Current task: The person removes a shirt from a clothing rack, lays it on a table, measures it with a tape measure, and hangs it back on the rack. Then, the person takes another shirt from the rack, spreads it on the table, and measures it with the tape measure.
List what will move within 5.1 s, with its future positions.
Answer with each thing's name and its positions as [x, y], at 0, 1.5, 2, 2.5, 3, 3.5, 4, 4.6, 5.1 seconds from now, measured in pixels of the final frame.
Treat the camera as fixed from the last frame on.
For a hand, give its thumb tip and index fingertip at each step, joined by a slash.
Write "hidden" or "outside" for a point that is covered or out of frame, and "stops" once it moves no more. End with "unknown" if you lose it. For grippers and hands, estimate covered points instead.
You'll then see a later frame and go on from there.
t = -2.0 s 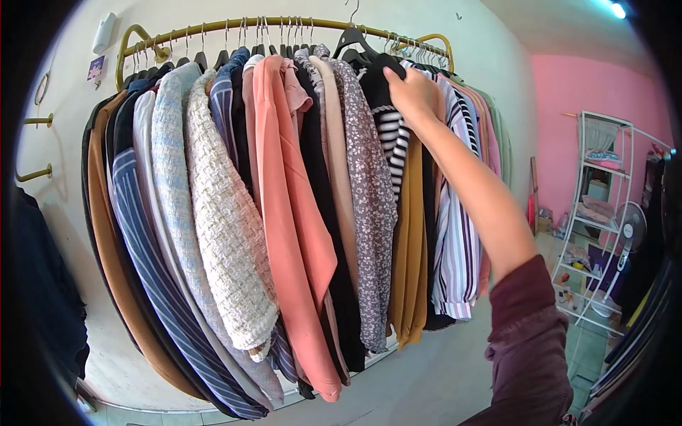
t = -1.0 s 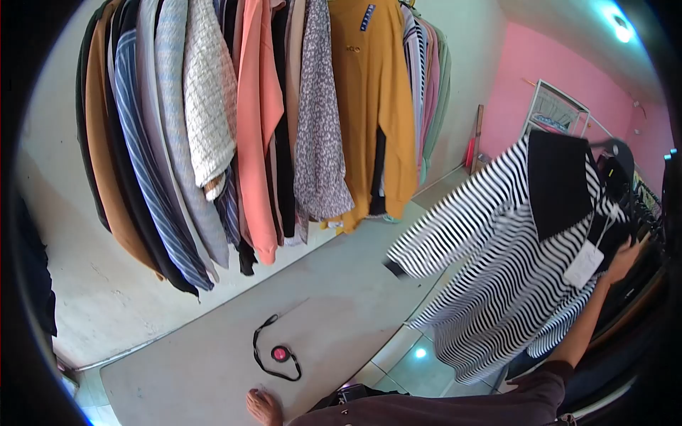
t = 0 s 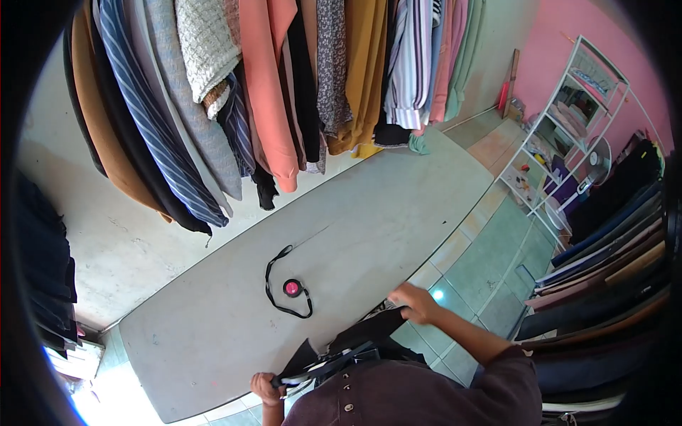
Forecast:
black-and-white striped shirt on a hanger: [336, 360] [354, 302] [337, 301] [325, 333] [318, 307] [285, 284] [298, 289] [308, 283] [310, 284]
pink and black tape measure with strap: [292, 288] [292, 288] [292, 288] [292, 288] [292, 288] [292, 288] [292, 288] [436, 200] [413, 161]
left hand: [284, 377]/[271, 379] [288, 363]/[279, 363] [281, 320]/[265, 322] [281, 321]/[264, 317] [252, 366]/[257, 364] [206, 313]/[195, 311] [272, 313]/[249, 301] stops
right hand: [395, 317]/[392, 299] [393, 240]/[384, 226] [398, 237]/[395, 215] [357, 283]/[360, 269] [354, 241]/[360, 228] [285, 213]/[286, 202] [385, 255]/[393, 247] [426, 203]/[440, 185] [409, 173]/[410, 169]

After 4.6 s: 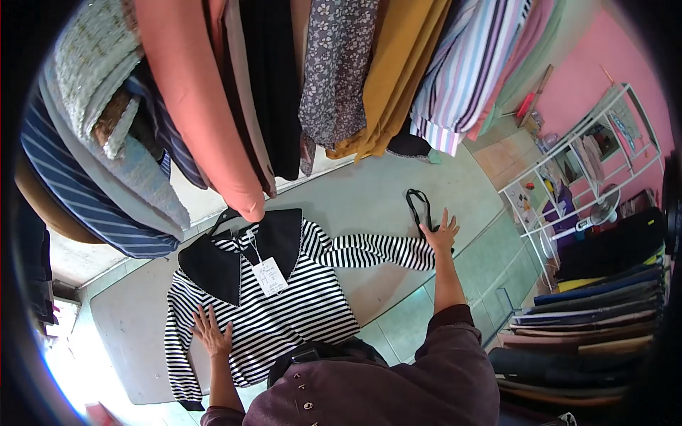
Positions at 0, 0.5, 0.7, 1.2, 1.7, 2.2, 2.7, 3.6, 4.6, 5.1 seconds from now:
pink and black tape measure with strap: [437, 230] [424, 183] [393, 216] [302, 307] stops
left hand: [230, 325]/[209, 308] [232, 323]/[210, 307] [230, 327]/[210, 307] [231, 325]/[210, 307] [232, 325]/[210, 308] [230, 328]/[208, 310] [171, 375]/[170, 376] [186, 338]/[168, 330] [233, 376]/[234, 377] [235, 352]/[211, 335]
right hand: [425, 226]/[446, 210] [414, 194]/[416, 189] [310, 291]/[312, 286] [439, 257]/[439, 244] [431, 227]/[442, 213] [373, 252]/[385, 229] [370, 276]/[379, 257] [381, 262]/[395, 243] [370, 315]/[372, 312] [375, 287]/[386, 275]

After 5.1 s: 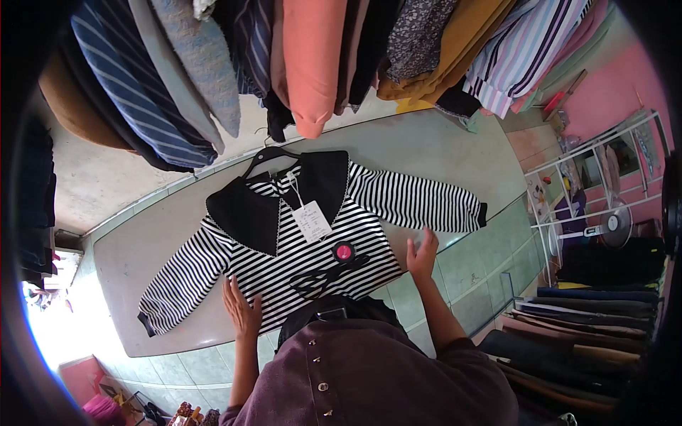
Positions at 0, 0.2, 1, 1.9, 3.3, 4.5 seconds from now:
pink and black tape measure with strap: [343, 252] [343, 252] [343, 252] [344, 251] [455, 229] [371, 193]
left hand: [256, 299]/[232, 279] [256, 283]/[236, 265] [201, 267]/[177, 262] [242, 274]/[220, 258] [259, 280]/[236, 266] [192, 255]/[173, 256]
right hand: [411, 240]/[424, 229] [432, 220]/[445, 206] [388, 189]/[395, 168] [349, 256]/[349, 237] [450, 227]/[458, 213] [359, 194]/[367, 192]

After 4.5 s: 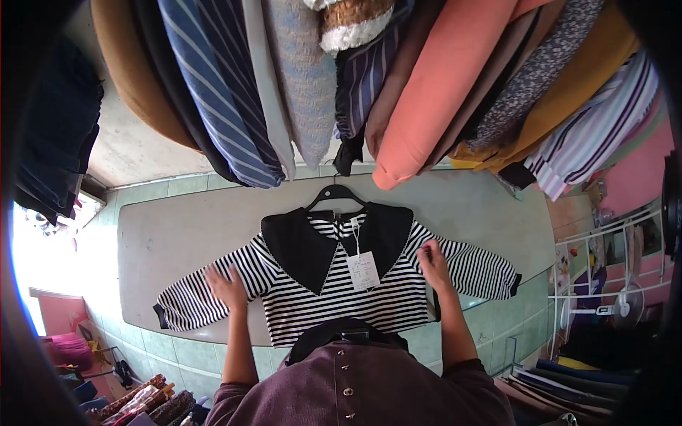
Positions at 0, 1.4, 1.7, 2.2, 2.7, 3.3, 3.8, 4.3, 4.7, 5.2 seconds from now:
pink and black tape measure with strap: [427, 253] [413, 225] [423, 220] [453, 241] [440, 258] [390, 261] [345, 256] [382, 234] [422, 219] [424, 220]
left hand: [230, 267]/[209, 262] [283, 228]/[271, 219] [264, 227]/[257, 224] [238, 255]/[231, 249] [266, 271]/[257, 249] [290, 265]/[284, 250] [299, 252]/[300, 253] [261, 231]/[259, 233] stops
right hand: [416, 252]/[422, 251] [393, 221]/[397, 207] [413, 213]/[418, 199] [446, 233]/[451, 230] [436, 254]/[437, 239] [389, 256]/[385, 257] [334, 255]/[339, 251] [376, 230]/[379, 227] [419, 215]/[420, 215] [420, 215]/[420, 215]

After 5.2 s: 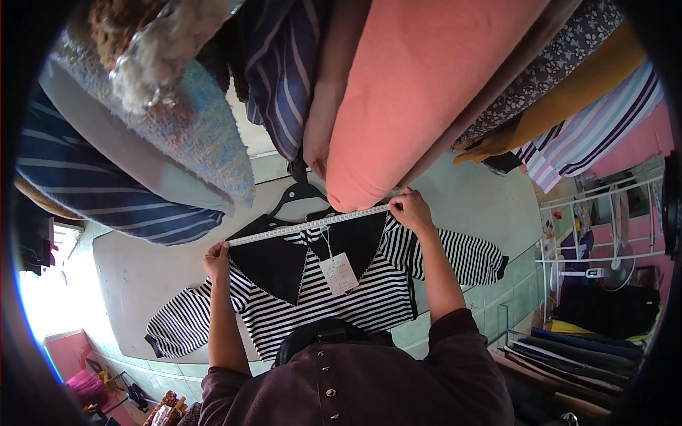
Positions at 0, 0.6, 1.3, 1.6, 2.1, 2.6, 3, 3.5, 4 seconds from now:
black-and-white striped shirt on a hanger: [322, 300] [322, 300] [322, 300] [322, 300] [343, 291] [340, 287] [341, 295] stops
pink and black tape measure with strap: [397, 207] [407, 238] [520, 356] [495, 307] [493, 266] [494, 274] [441, 262] [395, 217] [396, 204]
left hand: [225, 243]/[225, 243] [225, 248]/[215, 241] [290, 292]/[278, 271] [317, 274]/[298, 254] [397, 244]/[396, 219] [397, 244]/[391, 217] [392, 256]/[388, 244] [340, 207]/[334, 208] [336, 203]/[328, 202]
right hand: [392, 207]/[392, 206] [390, 240]/[414, 209] [534, 355]/[533, 352] [492, 295]/[501, 288] [487, 268]/[497, 252] [488, 272]/[497, 261] [436, 265]/[433, 260] [392, 217]/[392, 215] [390, 203]/[389, 202]

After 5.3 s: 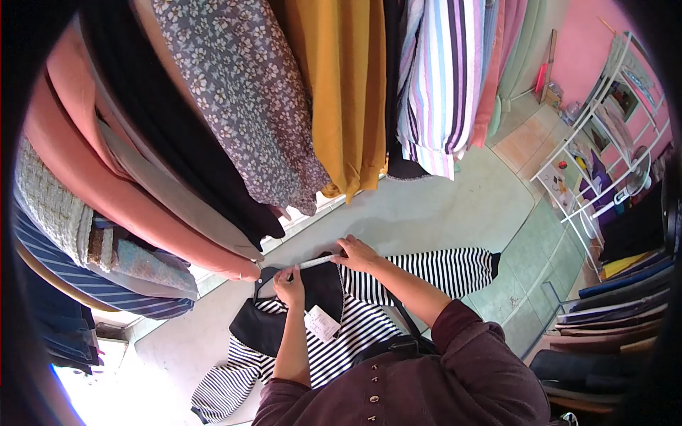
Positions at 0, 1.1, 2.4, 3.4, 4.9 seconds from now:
pink and black tape measure with strap: [341, 255] [472, 288] [390, 310] [389, 308] [494, 247]
left hand: [297, 267]/[291, 268] [348, 275]/[340, 256] [322, 261]/[318, 261] [322, 260]/[317, 261] [316, 265]/[312, 267]
right hand: [333, 259]/[338, 243] [465, 290]/[472, 273] [389, 310]/[390, 311] [387, 310]/[390, 311] [489, 249]/[490, 248]

